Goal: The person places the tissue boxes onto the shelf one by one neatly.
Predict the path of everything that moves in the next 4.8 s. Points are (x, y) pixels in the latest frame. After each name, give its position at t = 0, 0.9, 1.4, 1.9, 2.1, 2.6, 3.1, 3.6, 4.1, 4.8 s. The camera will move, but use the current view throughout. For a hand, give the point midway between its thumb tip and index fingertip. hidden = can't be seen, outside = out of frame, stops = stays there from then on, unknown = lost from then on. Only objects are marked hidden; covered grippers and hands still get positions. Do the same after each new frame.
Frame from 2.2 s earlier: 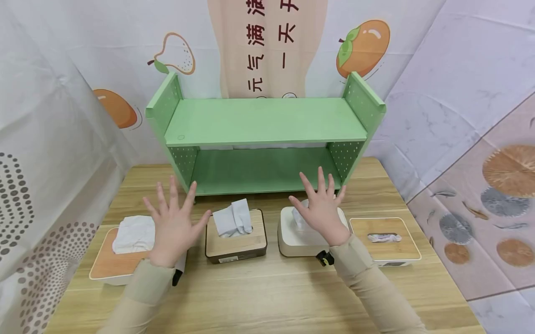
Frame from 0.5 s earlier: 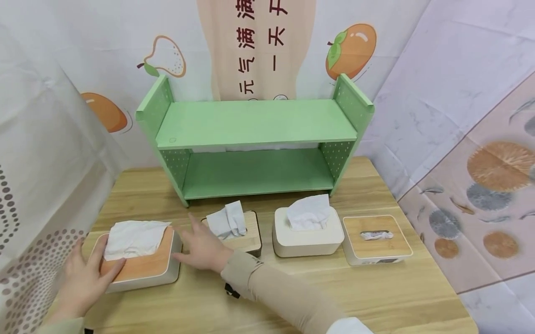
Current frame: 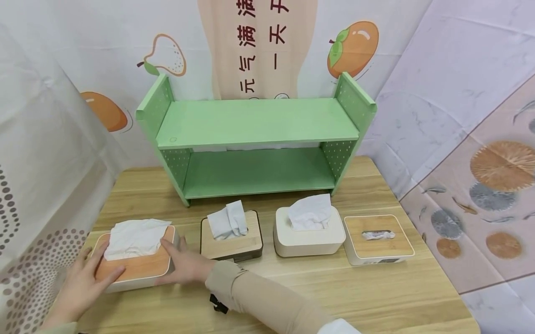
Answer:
white tissue box with orange wooden lid: (137, 254) (133, 256) (131, 250) (126, 239) (127, 233) (137, 216) (157, 199) (180, 178) (209, 151) (219, 136)
left hand: (105, 254) (99, 267) (97, 262) (94, 256) (93, 251) (103, 236) (121, 224) (143, 202) (169, 172) (182, 150)
right hand: (150, 263) (151, 262) (150, 256) (147, 245) (148, 239) (162, 222) (185, 206) (213, 188) (239, 162) (245, 142)

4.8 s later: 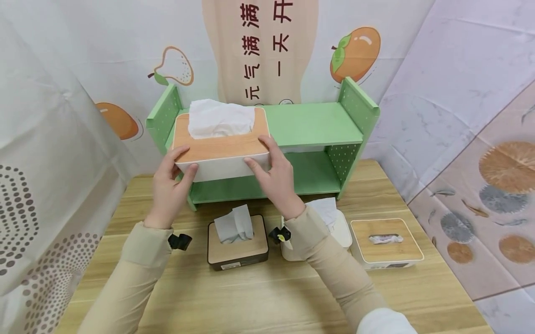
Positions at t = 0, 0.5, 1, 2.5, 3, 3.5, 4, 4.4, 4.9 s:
white tissue box with orange wooden lid: (222, 141) (219, 131) (219, 122) (217, 106) stops
left hand: (189, 155) (189, 141) (187, 121) (184, 101) (182, 98) (172, 92) (186, 128) (202, 164) (210, 188)
right hand: (249, 147) (245, 134) (243, 118) (237, 101) (237, 100) (236, 97) (241, 129) (244, 163) (244, 187)

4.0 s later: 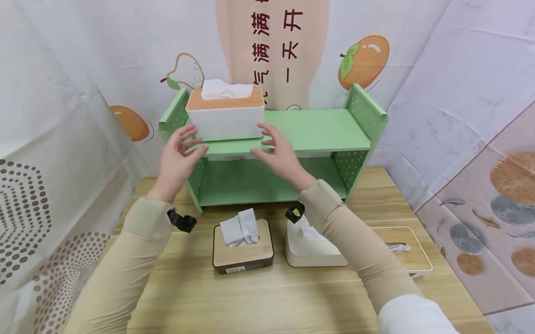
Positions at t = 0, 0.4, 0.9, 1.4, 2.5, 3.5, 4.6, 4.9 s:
dark tissue box with pale wooden lid: (242, 246) (242, 246) (242, 246) (242, 246) (242, 244) (242, 244) (233, 227) (236, 218)
left hand: (198, 132) (212, 167) (219, 191) (218, 216) (222, 241) (224, 250) (214, 235) (215, 230)
right hand: (251, 134) (253, 167) (252, 191) (246, 216) (246, 239) (250, 246) (245, 231) (247, 223)

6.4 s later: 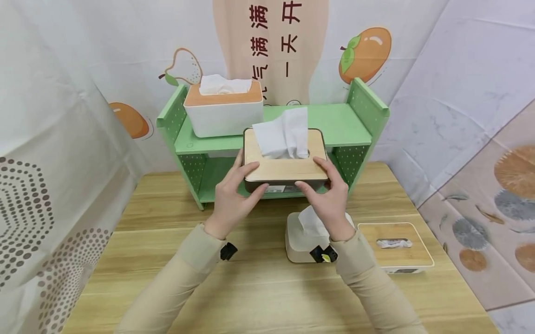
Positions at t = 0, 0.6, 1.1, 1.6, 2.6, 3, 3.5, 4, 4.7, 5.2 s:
dark tissue box with pale wooden lid: (285, 160) (303, 145) (313, 138) (312, 129) (311, 117) (311, 114) stops
left hand: (261, 175) (280, 156) (290, 147) (291, 133) (293, 117) (293, 114) (292, 112) (290, 110) (290, 118) (293, 152)
right hand: (304, 170) (322, 153) (330, 144) (330, 128) (328, 113) (327, 111) (326, 109) (326, 108) (328, 120) (330, 154)

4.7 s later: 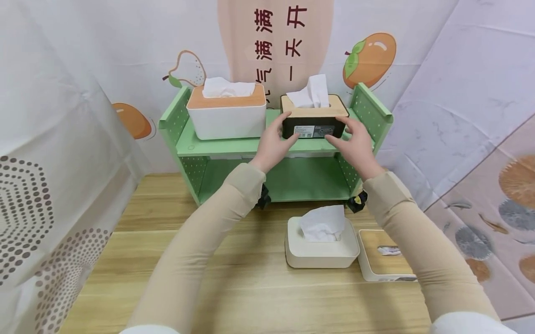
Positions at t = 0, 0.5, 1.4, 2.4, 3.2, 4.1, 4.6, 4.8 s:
left hand: (294, 121) (296, 155) (294, 214) (300, 241) (298, 251) stops
right hand: (332, 124) (334, 158) (334, 217) (342, 245) (338, 253) (340, 249) stops

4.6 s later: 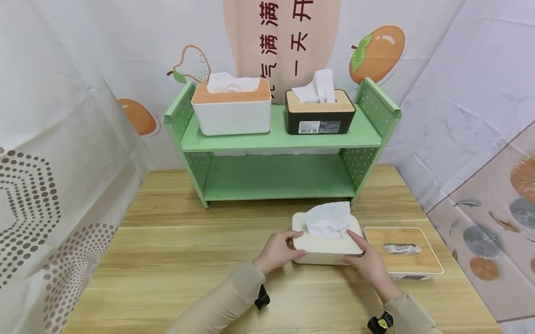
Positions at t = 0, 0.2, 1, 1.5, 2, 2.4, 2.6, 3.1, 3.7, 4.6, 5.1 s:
cream tissue box: (327, 238) (326, 238) (316, 233) (295, 228) (272, 214) (254, 203) (250, 199) (246, 197) (243, 188) (241, 182) (241, 182)
left hand: (304, 246) (304, 245) (293, 241) (272, 237) (250, 225) (236, 213) (232, 208) (228, 206) (225, 192) (222, 184) (222, 184)
right hand: (344, 245) (343, 245) (332, 241) (311, 236) (288, 221) (271, 209) (265, 203) (260, 200) (256, 190) (253, 183) (259, 184)

